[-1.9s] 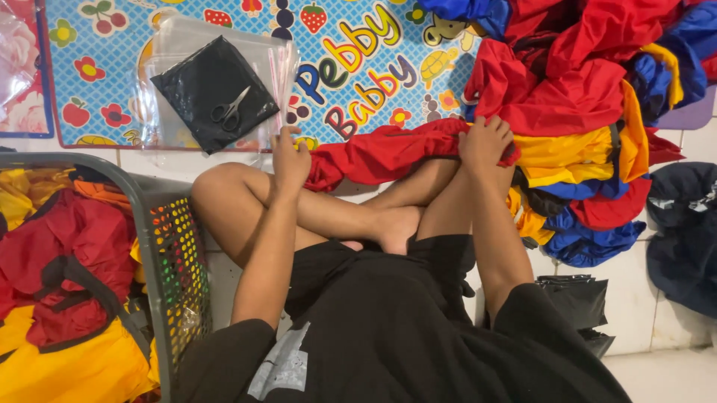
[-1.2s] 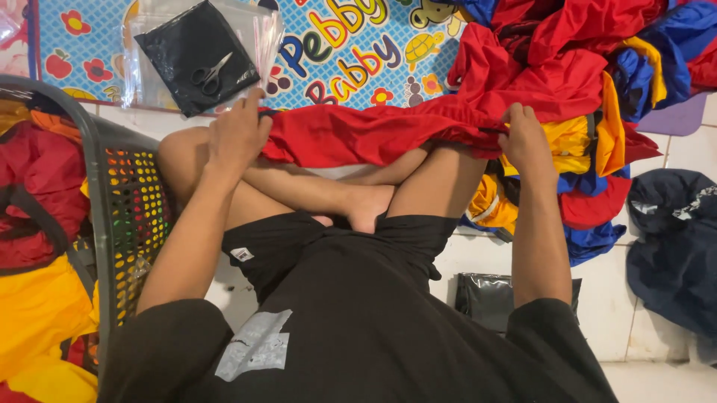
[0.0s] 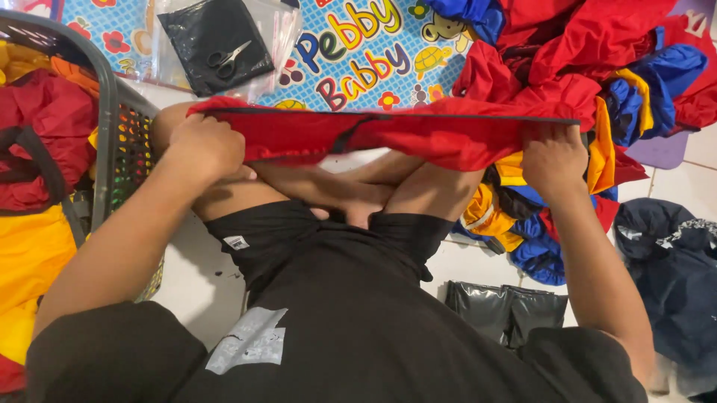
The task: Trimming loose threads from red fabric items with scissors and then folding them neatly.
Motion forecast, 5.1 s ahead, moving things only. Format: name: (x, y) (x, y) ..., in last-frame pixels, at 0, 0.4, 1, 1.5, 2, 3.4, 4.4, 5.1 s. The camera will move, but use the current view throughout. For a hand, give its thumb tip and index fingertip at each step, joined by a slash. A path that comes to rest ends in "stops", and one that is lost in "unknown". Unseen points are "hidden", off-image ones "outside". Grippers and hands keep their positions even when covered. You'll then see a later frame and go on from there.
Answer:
red fabric cover with black elastic trim: (387, 133) (379, 99) (428, 42) (430, 28) (445, 102) (411, 69) (344, 76) (346, 83)
left hand: (249, 173)/(224, 157) (235, 85)/(239, 81) (280, 86)/(270, 45) (250, 26)/(254, 13) (333, 51)/(348, 50) (335, 93)/(332, 80) (328, 85)/(324, 84) (328, 84)/(329, 83)
right hand: (531, 147)/(531, 124) (531, 119)/(536, 133) (632, 54)/(624, 52) (607, 62)/(603, 42) (585, 48)/(567, 31) (536, 49)/(534, 71) (382, 69)/(387, 64) (355, 65)/(357, 56)

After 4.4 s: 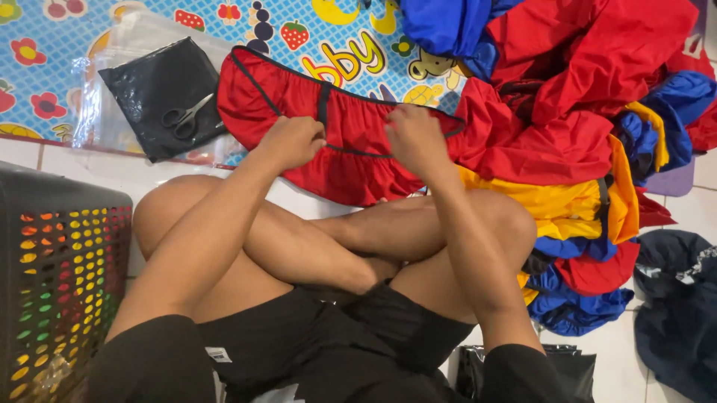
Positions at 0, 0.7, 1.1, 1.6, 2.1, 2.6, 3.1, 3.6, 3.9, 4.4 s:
red fabric cover with black elastic trim: (342, 134) (343, 138) (342, 144) (343, 162) (355, 167) (349, 174) (347, 171) (347, 166) (351, 176) (348, 176)
left hand: (323, 145)/(318, 141) (324, 143)/(324, 141) (322, 136)/(323, 133) (346, 131)/(350, 118) (344, 156)/(355, 164) (349, 163)/(352, 157) (345, 162)/(352, 158) (347, 170)/(348, 166) (346, 165)/(346, 162) (353, 179)/(341, 174)
right hand: (385, 127)/(390, 120) (352, 114)/(353, 105) (345, 110)/(343, 106) (364, 134)/(360, 123) (369, 163)/(365, 155) (366, 169)/(356, 163) (367, 170)/(358, 166) (364, 178)/(355, 166) stops

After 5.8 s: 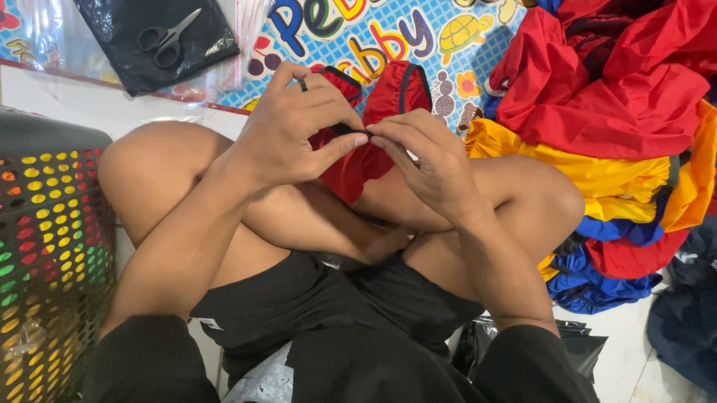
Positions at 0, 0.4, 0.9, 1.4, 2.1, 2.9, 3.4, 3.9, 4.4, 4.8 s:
red fabric cover with black elastic trim: (361, 140) (353, 136) (344, 133) (284, 99) (368, 109) (376, 119) (368, 104) (409, 7) (345, 20) (347, 20)
left hand: (360, 137)/(356, 129) (350, 114)/(350, 111) (330, 102)/(341, 102) (205, 36)/(224, 40) (226, 39)/(224, 37) (255, 52)/(249, 46) (251, 55)/(245, 33) outside (262, 42)/(266, 40) (293, 41)/(280, 27)
right hand: (376, 142)/(372, 128) (376, 139)/(373, 127) (358, 136)/(362, 118) (353, 120)/(363, 120) (539, 180)/(549, 141) (551, 151)/(574, 79) (549, 125)/(549, 107) outside (449, 82)/(445, 75) (426, 73)/(435, 66)

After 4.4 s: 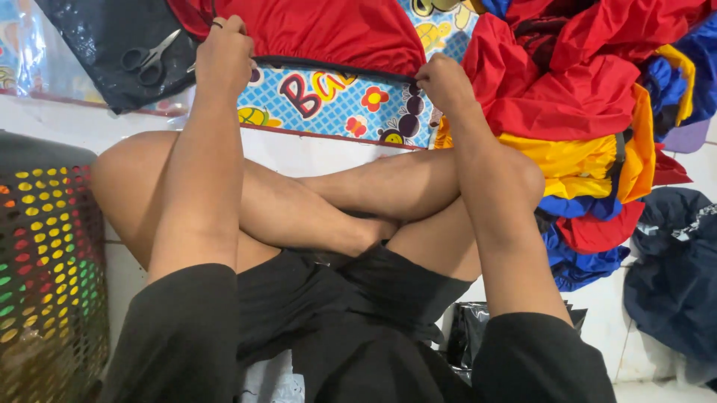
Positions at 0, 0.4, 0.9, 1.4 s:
left hand: (241, 56)/(245, 54) (271, 54)/(258, 42) (309, 74)/(321, 66) (320, 72)/(324, 67)
right hand: (423, 84)/(418, 78) (400, 77)/(408, 70) (386, 86)/(387, 81) (384, 97)/(389, 81)

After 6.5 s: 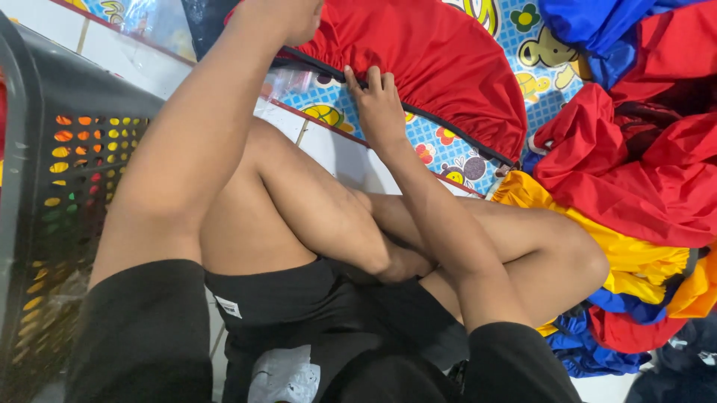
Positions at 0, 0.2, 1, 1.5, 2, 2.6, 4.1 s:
red fabric cover with black elastic trim: (398, 58) (397, 53) (392, 55) (388, 62) (391, 57) (394, 62) (411, 71)
right hand: (369, 96)/(350, 66) (371, 99)/(349, 65) (365, 94)/(360, 83) (460, 80)/(457, 72) (548, 91)/(545, 92) (486, 135)/(484, 129) (470, 122)/(474, 115)

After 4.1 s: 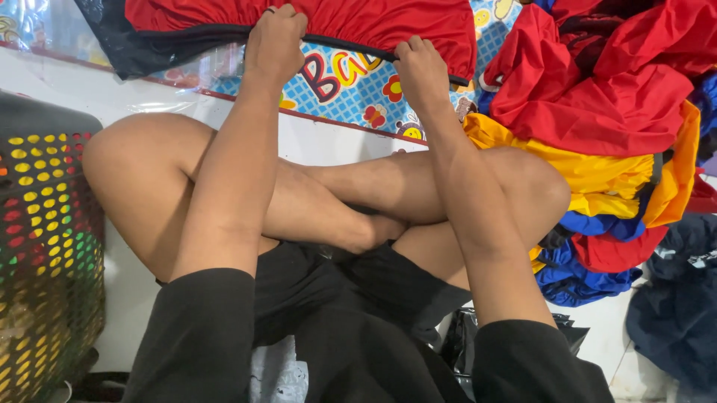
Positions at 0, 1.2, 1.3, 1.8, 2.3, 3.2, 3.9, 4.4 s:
red fabric cover with black elastic trim: (319, 18) (304, 22) (302, 22) (309, 26) (307, 27) (311, 26) (284, 1) outside
left hand: (288, 41)/(301, 27) (346, 41)/(347, 39) (344, 40)/(350, 37) (416, 65)/(426, 61) (417, 54)/(422, 57) (403, 79)/(423, 65) unknown
right hand: (396, 61)/(398, 52) (429, 67)/(430, 62) (434, 64)/(434, 60) (442, 64)/(440, 60) (455, 77)/(458, 71) (467, 79)/(458, 82) (241, 44)/(231, 28) (183, 23)/(176, 11)

